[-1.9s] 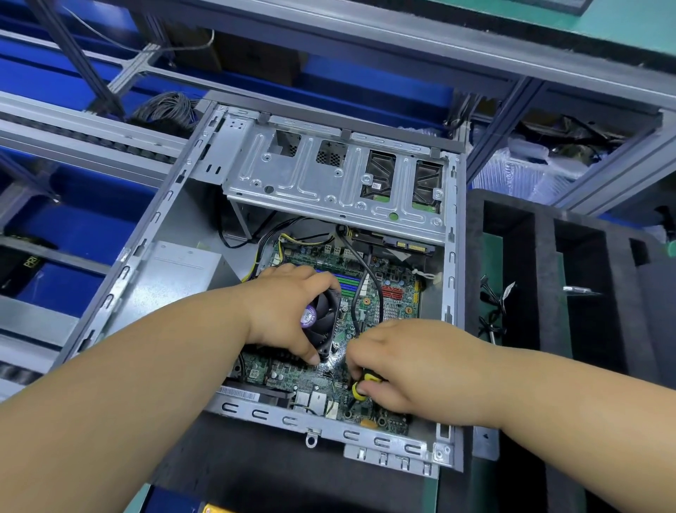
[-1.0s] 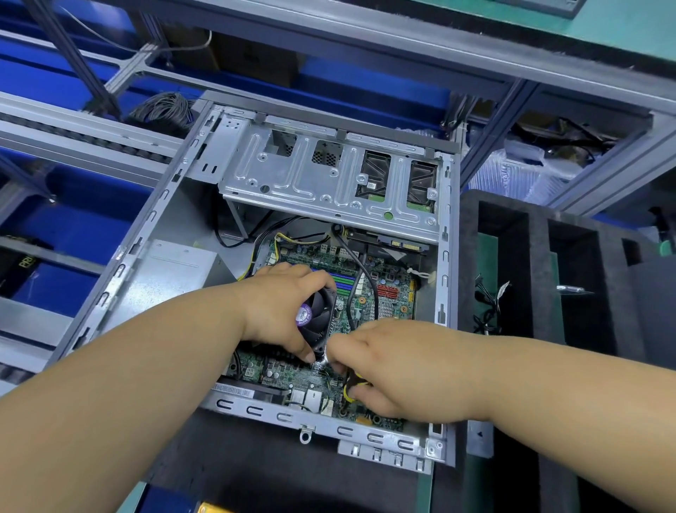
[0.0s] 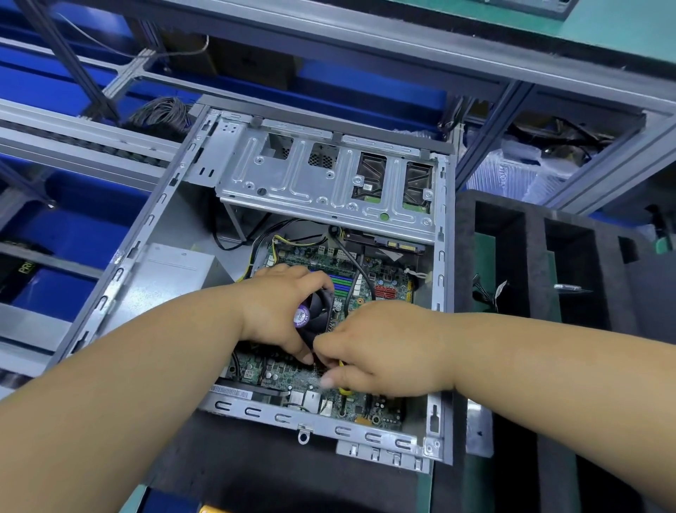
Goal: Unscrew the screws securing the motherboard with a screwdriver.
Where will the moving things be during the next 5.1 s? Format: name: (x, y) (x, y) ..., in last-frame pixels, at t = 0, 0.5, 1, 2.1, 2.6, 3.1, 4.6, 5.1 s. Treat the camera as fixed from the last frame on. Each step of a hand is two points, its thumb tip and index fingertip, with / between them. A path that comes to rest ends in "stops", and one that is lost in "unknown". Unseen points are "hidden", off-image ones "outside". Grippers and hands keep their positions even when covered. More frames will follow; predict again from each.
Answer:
yellow and black screwdriver: (344, 385) (343, 371) (347, 377) (356, 361) (459, 262) (642, 255) (374, 384) (380, 391)
left hand: (310, 362)/(335, 293) (310, 365)/(334, 294) (310, 363)/(334, 292) (310, 365)/(338, 288) (370, 322)/(376, 298) (523, 392)/(535, 401) (360, 343)/(372, 330) (365, 344)/(390, 337)
right hand: (321, 379)/(333, 360) (330, 374)/(325, 357) (344, 385)/(334, 363) (337, 350)/(348, 345) (474, 217)/(478, 232) outside (385, 358)/(395, 374) (387, 374)/(405, 383)

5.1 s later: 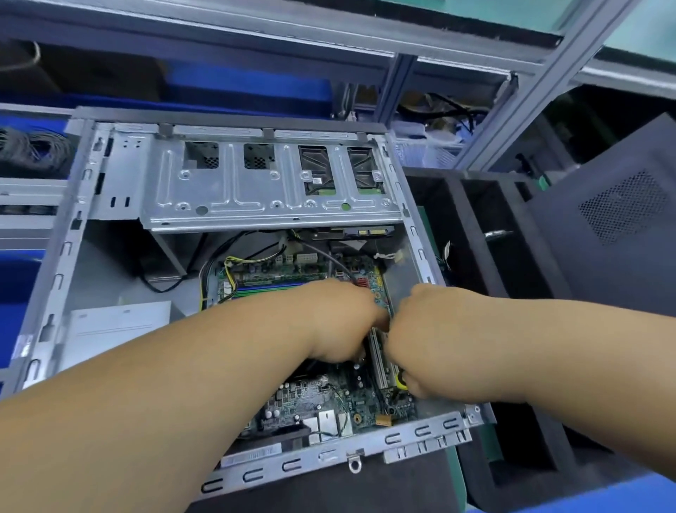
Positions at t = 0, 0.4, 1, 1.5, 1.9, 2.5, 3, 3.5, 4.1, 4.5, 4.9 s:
yellow and black screwdriver: (400, 380) (402, 388) (409, 395) (407, 394) (406, 393) (404, 391) (408, 386) (402, 385) (399, 397) stops
left hand: (363, 340)/(383, 325) (360, 336)/(378, 321) (360, 340)/(386, 321) (361, 345)/(378, 333) (362, 336)/(365, 335) (366, 340)/(378, 333) (365, 343)/(376, 337) (365, 346)/(370, 343) (361, 348)/(369, 344) (359, 343)/(360, 341) (362, 345)/(376, 341)
right hand: (400, 361)/(423, 362) (402, 363)/(425, 366) (419, 367)/(434, 382) (419, 375)/(388, 379) (379, 401)/(383, 382) (389, 387)/(385, 374) (405, 388)/(396, 390) (392, 391)/(382, 373) (370, 387)/(389, 368) (374, 374)/(378, 352) (381, 383)/(381, 362)

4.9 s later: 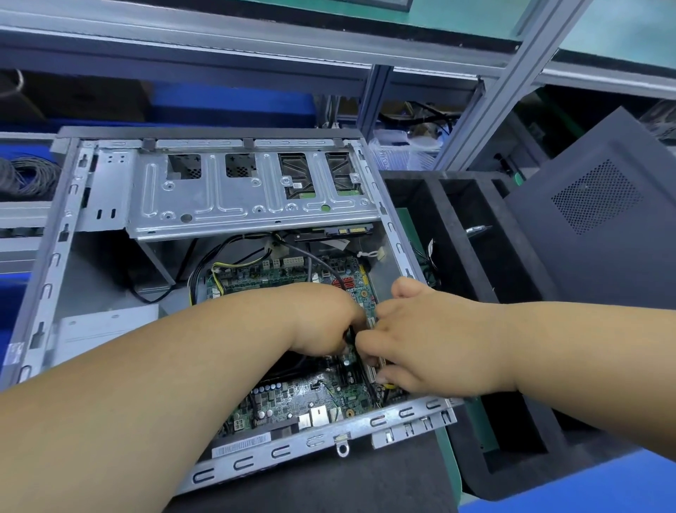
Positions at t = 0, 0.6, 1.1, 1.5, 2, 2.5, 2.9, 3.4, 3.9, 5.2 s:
yellow and black screwdriver: (387, 383) (388, 376) (387, 380) (388, 369) (391, 377) (399, 375) (399, 379) (397, 386) (414, 372) (412, 367)
left hand: (349, 340)/(363, 336) (350, 344)/(362, 337) (347, 345)/(351, 342) (349, 342)/(357, 337) (349, 340)/(360, 334) (350, 339)/(363, 328) (355, 337)/(375, 321) (366, 344)/(382, 336) (400, 388)/(389, 380) unknown
right hand: (366, 372)/(366, 354) (389, 372)/(374, 363) (362, 354)/(379, 337) (368, 365)/(380, 350) (379, 363)/(382, 351) (386, 366)/(384, 350) (396, 373)/(392, 365) (415, 372)/(389, 389) (406, 390)/(388, 377) (401, 377)/(391, 363)

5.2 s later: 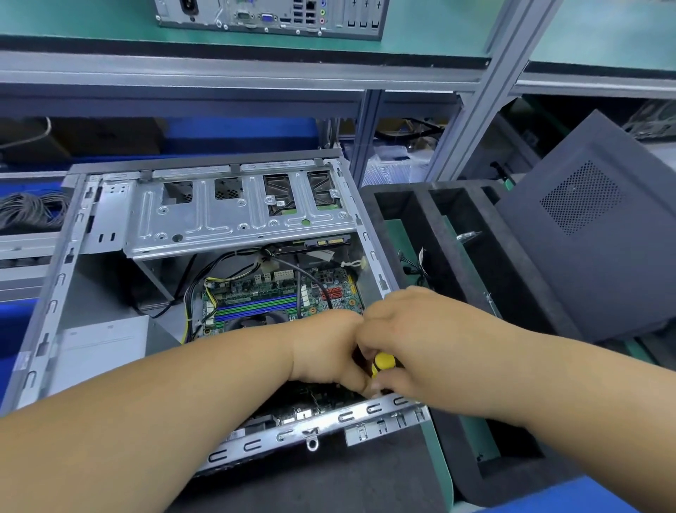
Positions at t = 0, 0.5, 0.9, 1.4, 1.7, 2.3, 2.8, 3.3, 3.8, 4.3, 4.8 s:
yellow and black screwdriver: (381, 366) (384, 371) (385, 378) (376, 373) (374, 364) (372, 372) (371, 377) (374, 368) (367, 317) (440, 216) (529, 216)
right hand: (371, 376)/(362, 363) (385, 377)/(372, 364) (399, 364)/(362, 372) (376, 363)/(348, 361) (371, 369)/(352, 356) (363, 360)/(345, 356) (358, 359)/(338, 358) (361, 351)/(341, 352) (376, 312)/(362, 312) (472, 182)/(468, 199) (558, 205)/(551, 221)

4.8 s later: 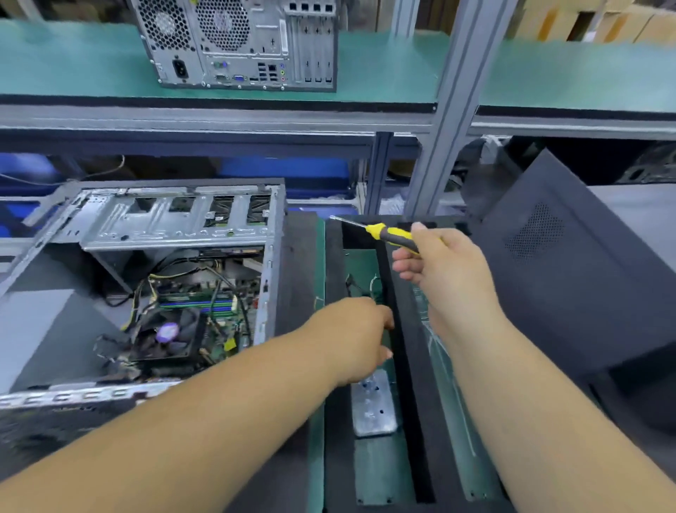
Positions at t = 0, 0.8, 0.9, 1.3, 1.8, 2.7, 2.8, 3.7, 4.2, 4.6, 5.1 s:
yellow and black screwdriver: (387, 234) (110, 286) (87, 293) (70, 328) (81, 352) (75, 359) (75, 363) (63, 369) (63, 366) (62, 363) (76, 370)
left hand: (391, 344)/(393, 319) (30, 325)/(39, 303) (30, 329)/(41, 305) (79, 306)/(84, 281) (64, 290)/(82, 286) (63, 289)/(86, 287) (63, 290)/(85, 287) (47, 276)/(71, 283) (27, 269)/(71, 282) (26, 270)/(70, 281) (33, 271)/(71, 282)
right hand: (416, 225)/(404, 239) (101, 255)/(115, 261) (75, 272)/(93, 274) (66, 334)/(63, 325) (72, 356)/(76, 348) (69, 362)/(73, 356) (76, 365)/(70, 362) (54, 364)/(68, 352) (70, 366)/(67, 357) (68, 363)/(76, 337) (80, 365)/(75, 354)

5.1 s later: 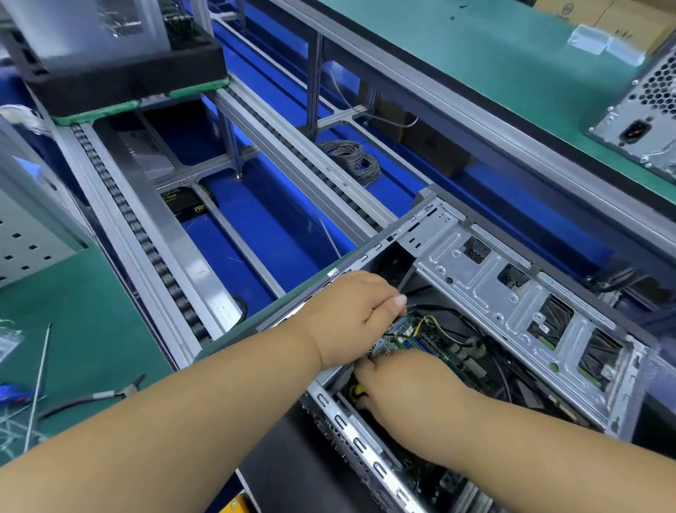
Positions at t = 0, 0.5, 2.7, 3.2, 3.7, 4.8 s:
yellow and black screwdriver: (358, 391) (357, 395) hidden (366, 394) (365, 387) (367, 378)
left hand: (397, 294)/(403, 311) (400, 295)/(390, 317) (389, 276)/(406, 307) (392, 278)/(406, 307) (395, 282)/(406, 310) (398, 283)/(406, 311)
right hand: (364, 391)/(363, 373) (414, 418)/(387, 403) (365, 387)/(370, 392) (368, 386)/(361, 360) (364, 385)/(368, 371) (355, 383)/(367, 374)

